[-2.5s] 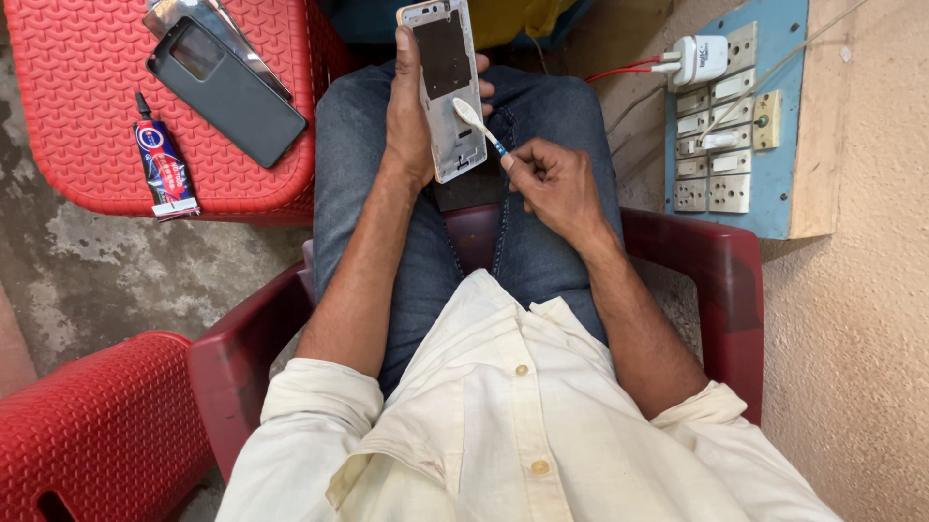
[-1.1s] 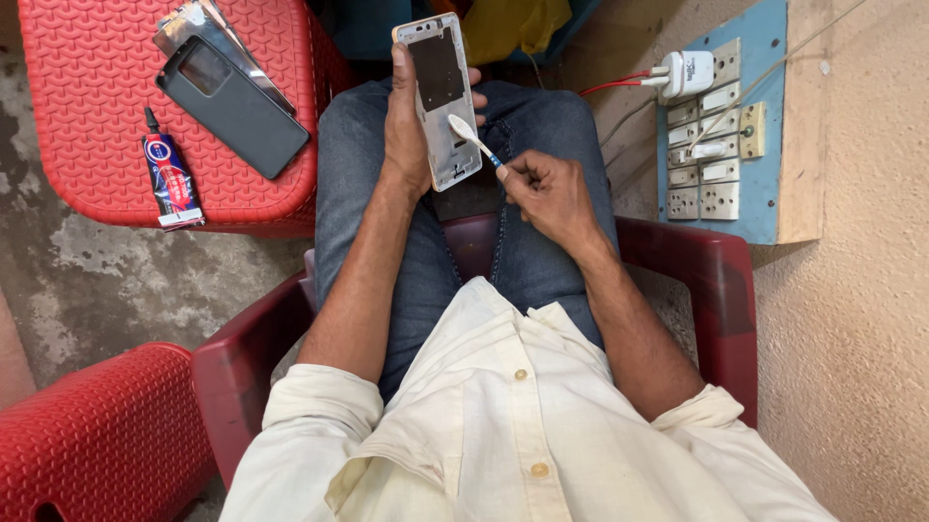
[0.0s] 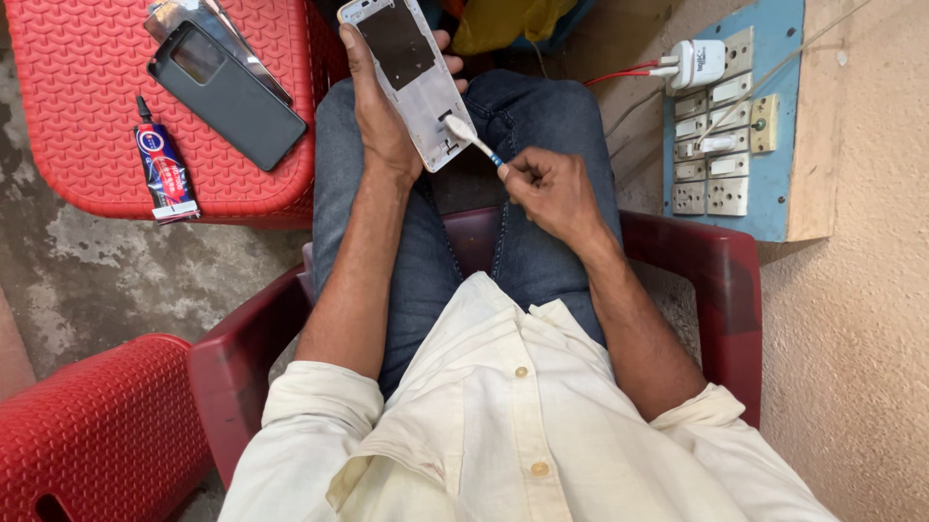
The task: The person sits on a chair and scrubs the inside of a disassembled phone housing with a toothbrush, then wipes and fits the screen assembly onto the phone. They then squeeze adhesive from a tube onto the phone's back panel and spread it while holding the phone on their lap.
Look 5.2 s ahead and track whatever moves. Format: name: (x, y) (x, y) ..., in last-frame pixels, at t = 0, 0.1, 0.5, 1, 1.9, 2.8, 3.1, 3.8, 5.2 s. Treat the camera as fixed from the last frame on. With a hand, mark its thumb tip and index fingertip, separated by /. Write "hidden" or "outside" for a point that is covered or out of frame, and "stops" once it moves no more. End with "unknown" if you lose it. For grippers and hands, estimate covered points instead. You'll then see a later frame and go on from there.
phone housing with gold rim: (408, 83) (406, 80) (402, 76) (400, 74) (419, 83) (495, 132) (445, 95) (488, 119) (414, 81)
white and blue toothbrush: (486, 151) (490, 143) (489, 145) (494, 139) (506, 123) (515, 112) (487, 151) (504, 115) (488, 144)
left hand: (338, 43)/(424, 19) (335, 43)/(422, 19) (330, 43)/(413, 13) (326, 42)/(412, 15) (353, 40)/(439, 25) (478, 70)/(518, 85) (391, 41)/(466, 34) (455, 59)/(512, 68) (342, 51)/(426, 23)
right hand: (503, 168)/(507, 179) (507, 163)/(509, 175) (504, 164)/(507, 176) (509, 159)/(511, 173) (517, 147)/(518, 162) (521, 142)/(517, 151) (501, 166)/(508, 174) (512, 144)/(509, 151) (502, 166)/(509, 168)

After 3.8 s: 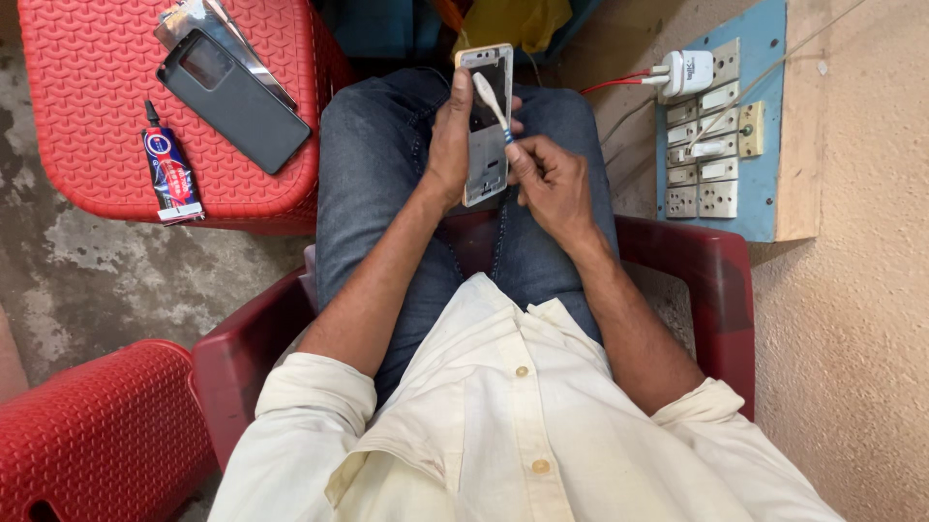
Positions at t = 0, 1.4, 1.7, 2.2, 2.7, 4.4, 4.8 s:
phone housing with gold rim: (486, 126) (416, 89) (406, 84) (398, 80) (402, 80) (446, 107) (445, 109)
white and blue toothbrush: (502, 122) (486, 150) (492, 152) (488, 172) (493, 168) hidden hidden
left hand: (455, 67)/(510, 77) (346, 59)/(427, 34) (336, 57)/(416, 28) (322, 59)/(396, 22) (328, 61)/(405, 27) (385, 66)/(464, 56) (387, 64)/(463, 60)
right hand: (510, 150)/(507, 158) (500, 172)/(507, 174) (503, 171)/(511, 175) (501, 186)/(507, 185) (504, 181)/(512, 182) outside (524, 92)/(525, 101)

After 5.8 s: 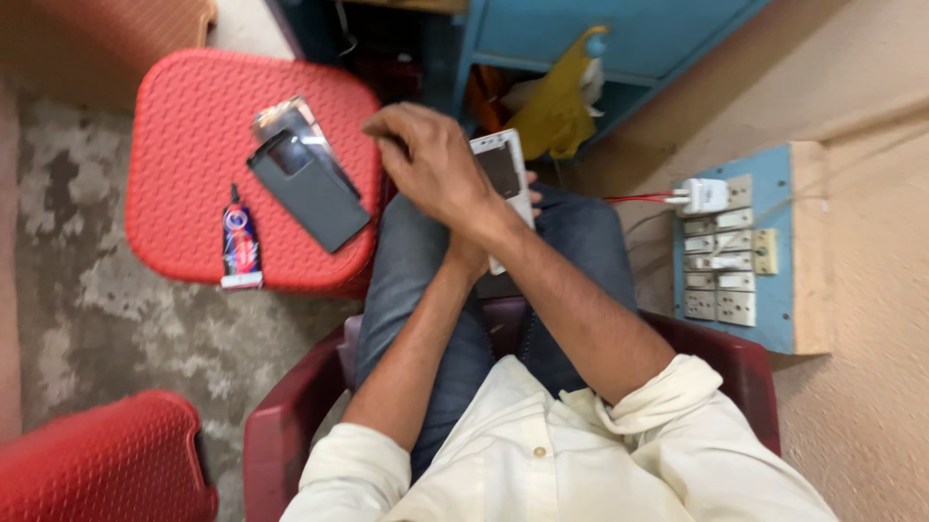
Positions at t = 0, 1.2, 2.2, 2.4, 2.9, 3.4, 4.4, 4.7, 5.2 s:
phone housing with gold rim: (507, 188) (515, 193) (499, 191) (500, 194) (490, 200) (492, 195) (509, 196) stops
cracked black phone screen: (319, 157) (307, 152) (555, 146) (588, 207) (522, 188) (541, 200) (515, 200) stops
dark grey phone case: (308, 191) (313, 179) (284, 178) stops
left hand: (505, 176)/(530, 152) (469, 158)/(527, 155) (456, 152)/(522, 148) (447, 158)/(531, 166) (462, 170)/(514, 153) (456, 163)/(512, 147) (489, 171)/(529, 169) stops
right hand: (373, 136)/(366, 120) (291, 140)/(296, 136) (590, 138)/(533, 129) (635, 194)/(568, 178) (503, 226)/(537, 182) (582, 201)/(541, 186) (498, 251)/(550, 171) (507, 243)/(546, 180) (496, 238)/(538, 185)

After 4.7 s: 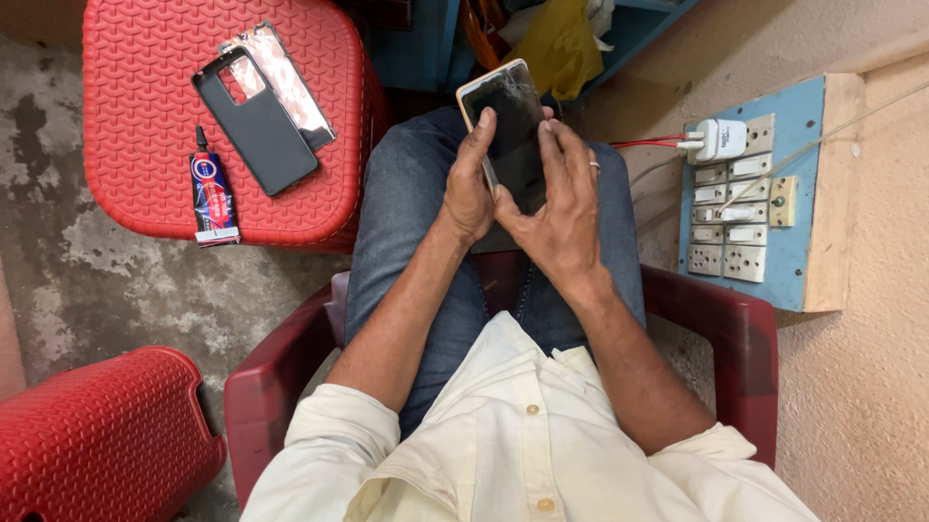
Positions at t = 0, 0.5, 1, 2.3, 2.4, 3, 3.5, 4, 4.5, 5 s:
phone housing with gold rim: (507, 142) (507, 139) (505, 138) (503, 138) (503, 138) (504, 140) (475, 127) (471, 124) (493, 128) (544, 177)
cracked black phone screen: (509, 142) (508, 139) (505, 138) (503, 138) (503, 138) (504, 140) (475, 127) (471, 124) (493, 128) (544, 177)
left hand: (483, 112)/(536, 108) (476, 115)/(539, 105) (472, 113)/(538, 106) (467, 113)/(534, 107) (469, 113)/(535, 108) (477, 115)/(539, 109) (435, 87)/(502, 83) (428, 86)/(492, 80) (469, 93)/(501, 95) (538, 145)/(552, 139)
right hand: (502, 193)/(545, 123) (491, 189)/(536, 129) (488, 187)/(529, 130) (485, 186)/(525, 132) (484, 185)/(525, 131) (484, 185)/(520, 133) (567, 153)/(552, 139) (535, 179)/(520, 173) (537, 175)/(519, 173) (579, 141)/(566, 126)

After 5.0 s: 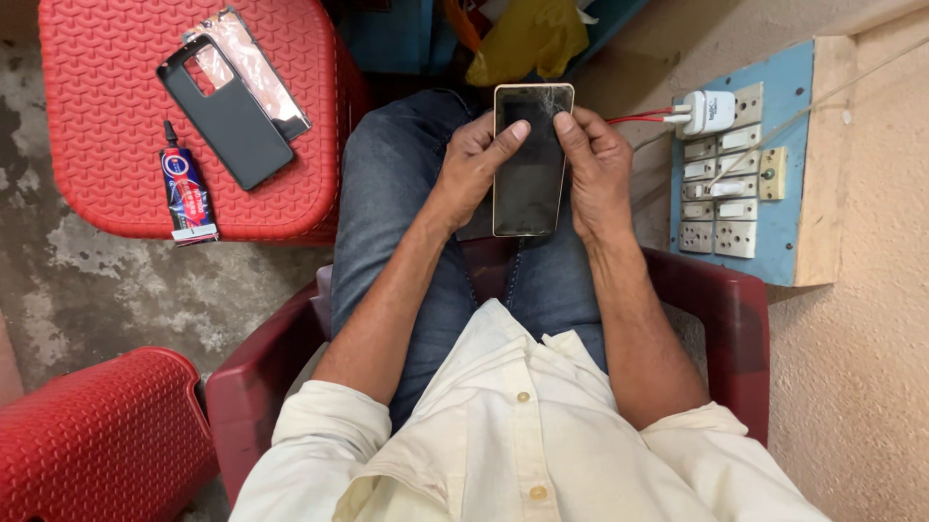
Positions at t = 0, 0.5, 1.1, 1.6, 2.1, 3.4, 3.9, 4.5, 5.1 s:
phone housing with gold rim: (530, 160) (534, 162) (534, 161) (529, 131) (529, 132) (515, 129) (506, 123) (498, 117) (540, 181)
cracked black phone screen: (530, 160) (534, 162) (534, 162) (532, 142) (531, 142) (515, 129) (506, 123) (498, 117) (540, 181)
left hand: (521, 126)/(536, 120) (526, 135)/(540, 126) (525, 138)/(540, 129) (520, 135)/(536, 121) (519, 137)/(535, 122) (495, 104)/(504, 104) (485, 99)/(497, 96) (474, 95)/(492, 100) (528, 178)/(535, 182)
right hand: (563, 120)/(550, 105) (574, 120)/(565, 103) (575, 117)/(565, 107) (560, 129)/(563, 110) (559, 129)/(563, 109) (538, 139)/(522, 144) (526, 143)/(509, 150) (532, 144)/(521, 147) (576, 129)/(571, 124)

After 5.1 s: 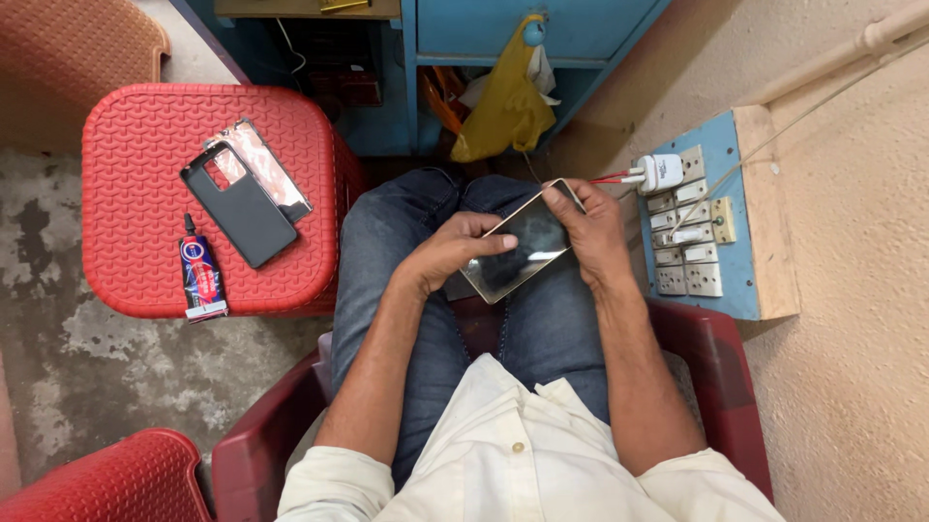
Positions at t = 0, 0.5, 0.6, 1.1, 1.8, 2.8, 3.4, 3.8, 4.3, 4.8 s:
phone housing with gold rim: (523, 241) (506, 202) (506, 205) (503, 198) (505, 196) (503, 192) (457, 186) (447, 193) stops
cracked black phone screen: (523, 241) (506, 202) (506, 205) (503, 198) (505, 196) hidden hidden hidden hidden hidden
gold phone back panel: hidden hidden hidden hidden hidden (506, 191) (457, 186) (447, 193) stops
left hand: (511, 239)/(519, 242) (496, 205)/(505, 197) (497, 206)/(505, 199) (495, 202)/(499, 192) (498, 200)/(500, 193) (483, 197)/(497, 181) (452, 182)/(462, 142) (445, 187)/(465, 147) stops
right hand: (549, 193)/(545, 189) (541, 191)/(535, 184) (528, 197)/(524, 193) (525, 198)/(523, 191) (531, 194)/(525, 189) (562, 194)/(545, 180) (508, 213)/(508, 189) (495, 220)/(502, 209) (492, 227)/(503, 219) (493, 230)/(502, 228)

